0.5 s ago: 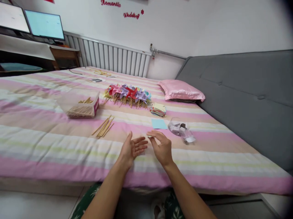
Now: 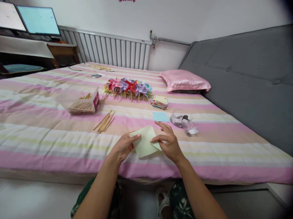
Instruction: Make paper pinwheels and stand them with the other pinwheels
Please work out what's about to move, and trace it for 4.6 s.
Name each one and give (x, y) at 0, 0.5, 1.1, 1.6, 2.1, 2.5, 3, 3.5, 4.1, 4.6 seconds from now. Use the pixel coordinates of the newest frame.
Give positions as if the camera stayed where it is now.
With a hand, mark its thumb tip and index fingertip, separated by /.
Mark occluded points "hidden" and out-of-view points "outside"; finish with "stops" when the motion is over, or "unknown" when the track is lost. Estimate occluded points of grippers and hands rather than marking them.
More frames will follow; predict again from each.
pale green pinwheel paper: (145, 141) (148, 144) (151, 141) (149, 133) (147, 138) (151, 144) (152, 136) (149, 135) (142, 132) (145, 135)
left hand: (142, 134)/(145, 133) (148, 137)/(148, 138) (148, 134)/(149, 136) (147, 131)/(148, 131) (150, 137)/(149, 134) (154, 142)/(153, 140) (144, 128)/(148, 130) (148, 133)/(147, 131) (141, 130)/(140, 128) (144, 133)/(144, 131)
right hand: (160, 140)/(151, 142) (159, 130)/(157, 127) (157, 133)/(158, 131) (157, 131)/(159, 132) (154, 133)/(152, 132) (155, 133)/(156, 136) (159, 130)/(159, 130) (157, 130)/(157, 130) (153, 138)/(150, 133) (152, 144)/(147, 142)

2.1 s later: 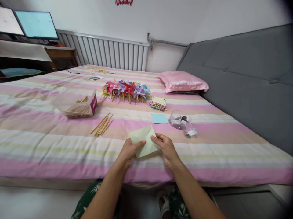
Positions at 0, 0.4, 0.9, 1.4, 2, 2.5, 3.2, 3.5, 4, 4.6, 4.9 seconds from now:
pale green pinwheel paper: (145, 142) (149, 148) (150, 139) (147, 139) (140, 135) (143, 138) (144, 138) (144, 137) (146, 139) (144, 143) (145, 144)
left hand: (148, 140)/(147, 137) (152, 146)/(152, 144) (142, 132)/(146, 133) (146, 136)/(145, 135) (139, 134)/(138, 132) (142, 136)/(142, 135) (144, 137)/(144, 136) (144, 137)/(144, 136) (142, 134)/(144, 138) (145, 142)/(146, 143) (147, 142)/(146, 143)
right hand: (152, 136)/(151, 135) (153, 136)/(154, 139) (157, 133)/(158, 133) (155, 133)/(155, 133) (151, 142)/(148, 136) (150, 148)/(145, 146) (148, 142)/(147, 146) (149, 139)/(149, 143) (150, 138)/(153, 143) (148, 143)/(152, 146) (148, 143)/(152, 147)

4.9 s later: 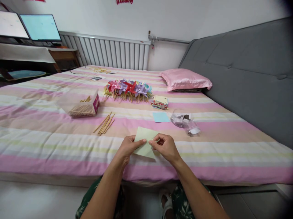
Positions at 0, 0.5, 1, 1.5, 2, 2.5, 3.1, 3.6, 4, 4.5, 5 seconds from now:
pale green pinwheel paper: (146, 142) (146, 142) (146, 142) (146, 139) (147, 141) (146, 140) (139, 134) (140, 135) (141, 134) (142, 133) (144, 133)
left hand: (148, 140)/(147, 141) (148, 141)/(148, 141) (148, 141)/(147, 142) (148, 138)/(148, 136) (151, 140)/(149, 138) (149, 139)/(148, 138) (140, 132)/(139, 129) (143, 134)/(143, 131) (145, 134)/(144, 132) stops
right hand: (150, 141)/(153, 145) (150, 141)/(153, 145) (150, 141)/(153, 145) (151, 137)/(151, 130) (151, 138)/(150, 135) (150, 138)/(151, 133) (147, 146)/(141, 138) (144, 147)/(143, 144) (147, 139)/(147, 141) stops

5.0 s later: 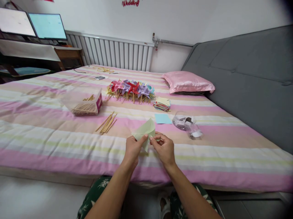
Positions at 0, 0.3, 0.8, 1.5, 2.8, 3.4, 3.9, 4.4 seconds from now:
pale green pinwheel paper: (146, 133) (147, 134) (149, 136) (149, 148) (149, 141) (147, 140) (141, 135) (143, 135)
left hand: (149, 134)/(148, 133) (149, 134)/(148, 133) (152, 136)/(150, 133) (151, 146)/(151, 147) (150, 139)/(149, 139) (148, 137)/(146, 136) (141, 132)/(138, 130) (143, 133)/(142, 132)
right hand: (151, 138)/(151, 140) (151, 137)/(157, 138) (153, 135)/(160, 129) (152, 147)/(153, 133) (154, 137)/(153, 137) (154, 136)/(156, 131) (148, 146)/(144, 139) (147, 146)/(143, 143)

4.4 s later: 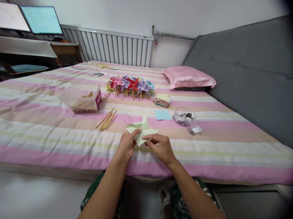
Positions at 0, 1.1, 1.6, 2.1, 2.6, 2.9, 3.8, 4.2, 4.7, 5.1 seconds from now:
pale green pinwheel paper: (142, 131) (146, 130) (147, 129) (146, 130) (149, 131) (151, 132) (149, 139) (149, 136) (149, 138) (143, 134)
left hand: (143, 129)/(142, 128) (148, 130)/(146, 129) (150, 131)/(148, 131) (147, 130)/(145, 129) (151, 131)/(150, 131) (150, 131)/(150, 132) (150, 138)/(148, 141) (150, 134)/(148, 136) (150, 137)/(148, 140) (142, 132)/(141, 135)
right hand: (146, 142)/(143, 139) (149, 133)/(150, 136) (149, 133)/(150, 136) (148, 133)/(154, 133) (150, 131)/(156, 126) (153, 131)/(156, 126) (150, 138)/(152, 129) (151, 134)/(152, 128) (151, 136)/(152, 128) (154, 132)/(158, 124)

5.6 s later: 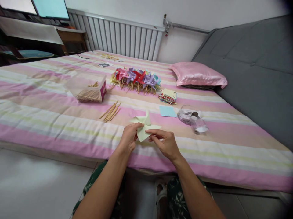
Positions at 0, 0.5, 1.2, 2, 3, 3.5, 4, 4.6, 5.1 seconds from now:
pale green pinwheel paper: (146, 127) (147, 125) (151, 122) (152, 123) (154, 126) (155, 129) (154, 128) (149, 125) (149, 124)
left hand: (145, 124)/(143, 125) (147, 125)/(143, 130) (152, 125)/(149, 130) (153, 126)/(152, 130) (154, 128)/(151, 133) (156, 130)/(153, 134) (156, 130)/(151, 134) (147, 126)/(145, 130) (148, 125)/(145, 129)
right hand: (151, 136)/(145, 132) (149, 132)/(149, 132) (155, 127)/(155, 130) (155, 128)/(155, 130) (156, 128)/(161, 122) (156, 130)/(157, 125) (155, 130)/(156, 125) (169, 124)/(171, 121) (204, 133)/(202, 130)

